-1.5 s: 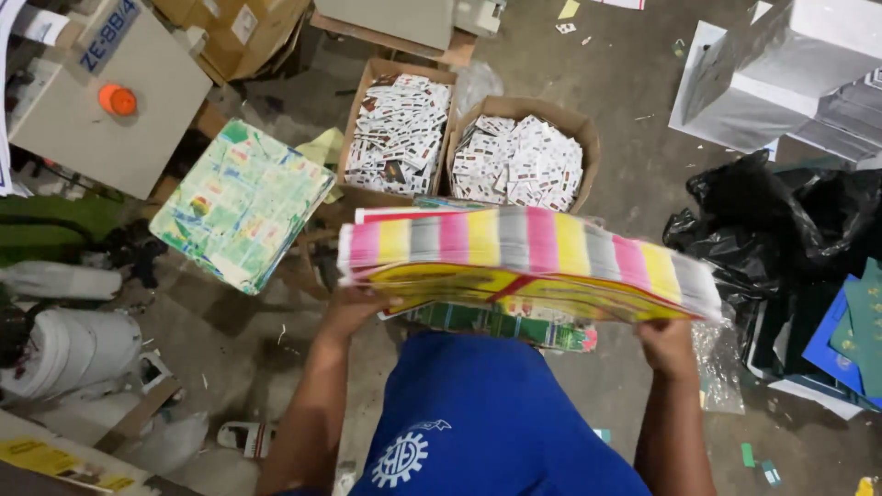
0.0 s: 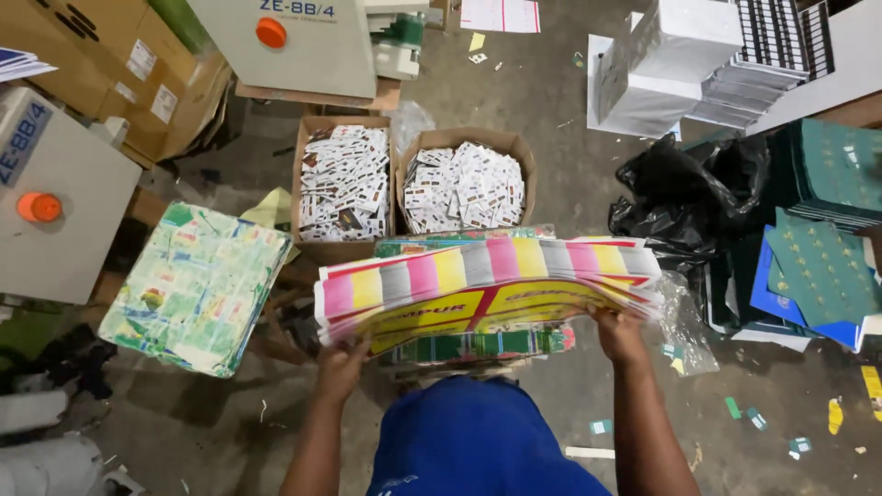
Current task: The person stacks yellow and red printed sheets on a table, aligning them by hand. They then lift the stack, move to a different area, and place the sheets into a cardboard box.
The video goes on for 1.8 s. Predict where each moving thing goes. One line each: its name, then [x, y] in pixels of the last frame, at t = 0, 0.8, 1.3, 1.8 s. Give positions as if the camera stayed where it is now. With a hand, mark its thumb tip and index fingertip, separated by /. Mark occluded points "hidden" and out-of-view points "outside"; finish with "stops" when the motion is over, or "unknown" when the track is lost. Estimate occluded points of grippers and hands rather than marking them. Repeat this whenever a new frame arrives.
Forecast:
stack of yellow and red printed sheets: [485, 296] [458, 288] [443, 271] outside
left hand: [369, 339]/[364, 326] [357, 320]/[345, 305] [332, 337]/[321, 331] outside
right hand: [589, 306]/[590, 286] [577, 296]/[573, 282] [522, 273]/[517, 270] unknown

